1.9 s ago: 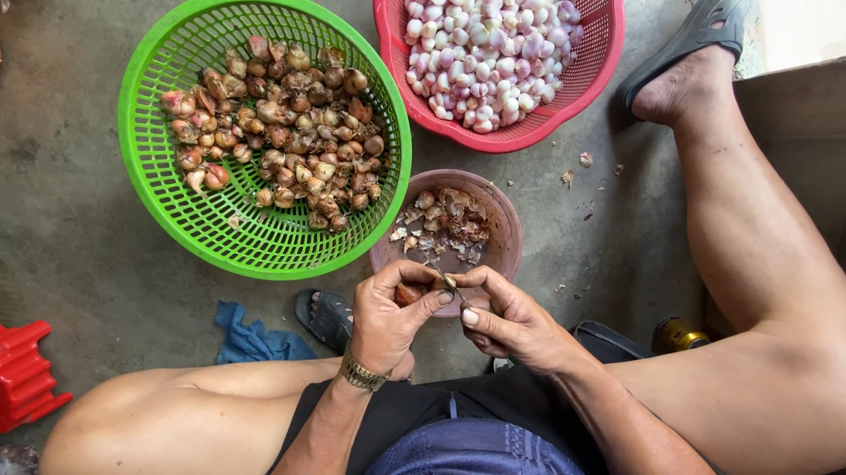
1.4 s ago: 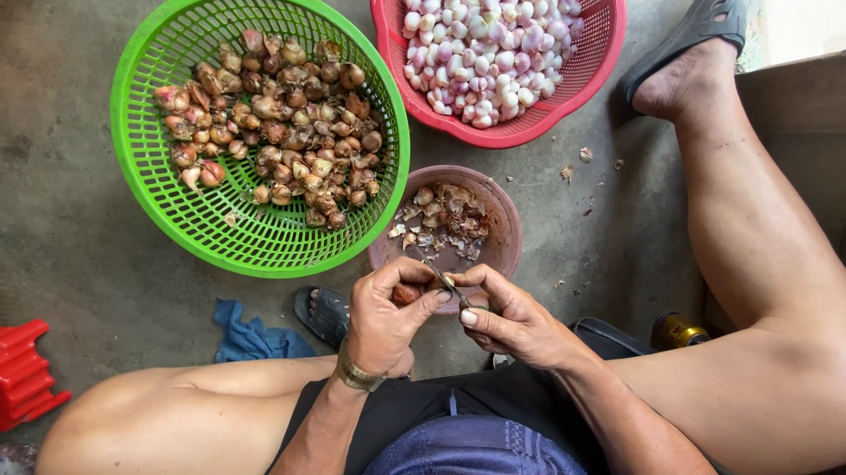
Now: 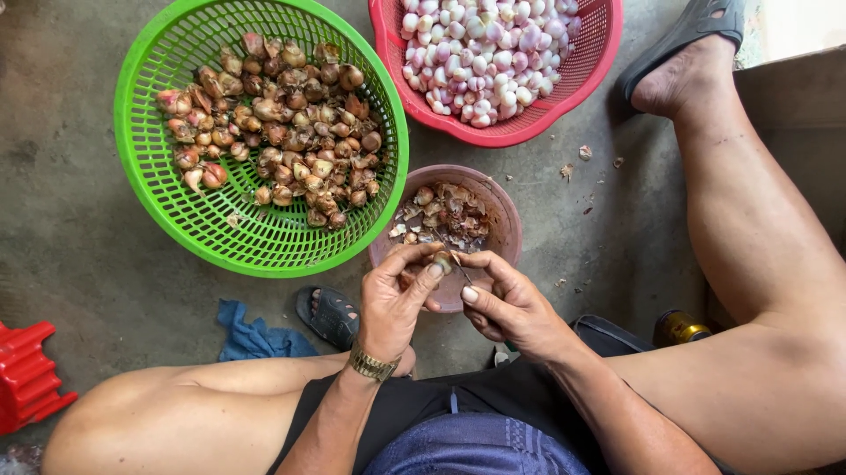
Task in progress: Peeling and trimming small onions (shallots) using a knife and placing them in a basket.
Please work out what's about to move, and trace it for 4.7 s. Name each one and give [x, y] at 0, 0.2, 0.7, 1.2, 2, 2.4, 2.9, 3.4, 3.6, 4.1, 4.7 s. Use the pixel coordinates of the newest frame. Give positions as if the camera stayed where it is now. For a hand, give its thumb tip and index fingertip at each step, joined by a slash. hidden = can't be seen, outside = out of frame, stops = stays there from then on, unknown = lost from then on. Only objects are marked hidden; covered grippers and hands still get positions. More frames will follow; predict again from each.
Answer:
small knife with green handle: [472, 285] [467, 286] [471, 274] [468, 288] [471, 282] [470, 286] [467, 285] [470, 275] [477, 263] [467, 289] [462, 289]
small pale shallot: [442, 261] [442, 261] [440, 266] [435, 261] [439, 263] [440, 265] [434, 266] [426, 261] [417, 259] [428, 260] [438, 270]
left hand: [441, 266]/[439, 247] [445, 269]/[431, 247] [443, 271]/[436, 246] [430, 268]/[423, 251] [435, 271]/[427, 256] [432, 271]/[431, 257] [440, 271]/[430, 250] [426, 269]/[418, 254] [414, 263]/[413, 246] [427, 270]/[423, 250] [439, 274]/[429, 268]
right hand: [471, 291]/[455, 264] [467, 295]/[451, 267] [472, 280]/[460, 253] [466, 296]/[446, 241] [476, 287]/[453, 247] [475, 295]/[452, 253] [471, 291]/[454, 254] [472, 282]/[459, 247] [481, 269]/[469, 235] [464, 307]/[447, 244] [461, 303]/[443, 262]

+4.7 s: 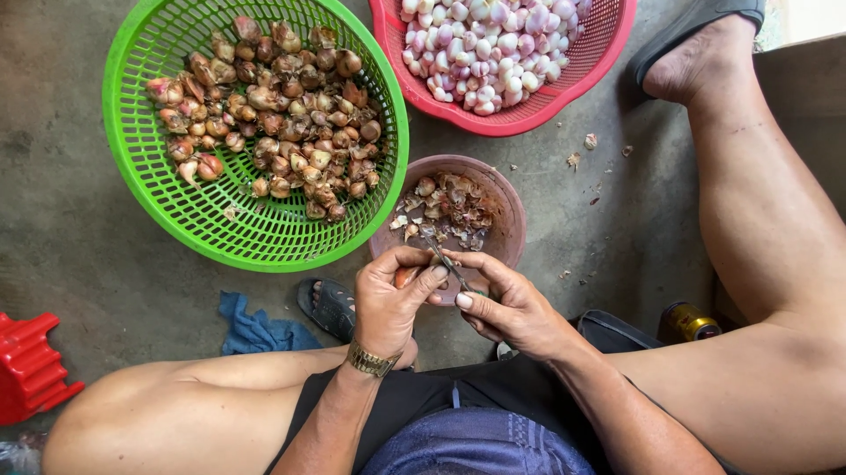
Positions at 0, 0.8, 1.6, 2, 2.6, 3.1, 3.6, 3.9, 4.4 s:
small knife with green handle: [464, 285] [490, 258] [475, 279] [459, 285] [460, 280] [456, 286] [456, 283] stops
small pale shallot: [440, 265] [458, 261] hidden hidden hidden hidden hidden hidden hidden
reddish-brown shallot: [404, 277] hidden [418, 223] [421, 258] [427, 256] [431, 251] [434, 258] [435, 258] [442, 262]
left hand: [441, 269]/[431, 262] [450, 260]/[456, 244] [424, 234]/[427, 199] [426, 273]/[417, 248] [439, 274]/[428, 242] [438, 270]/[425, 238] [449, 276]/[428, 259] [442, 275]/[424, 258] [452, 277]/[435, 262]
right hand: [463, 299]/[445, 257] [493, 249]/[477, 223] [466, 284]/[466, 229] [466, 285]/[440, 247] [470, 282]/[444, 246] [460, 304]/[438, 246] [460, 303]/[436, 253] [461, 304]/[440, 253] [460, 298]/[445, 266]

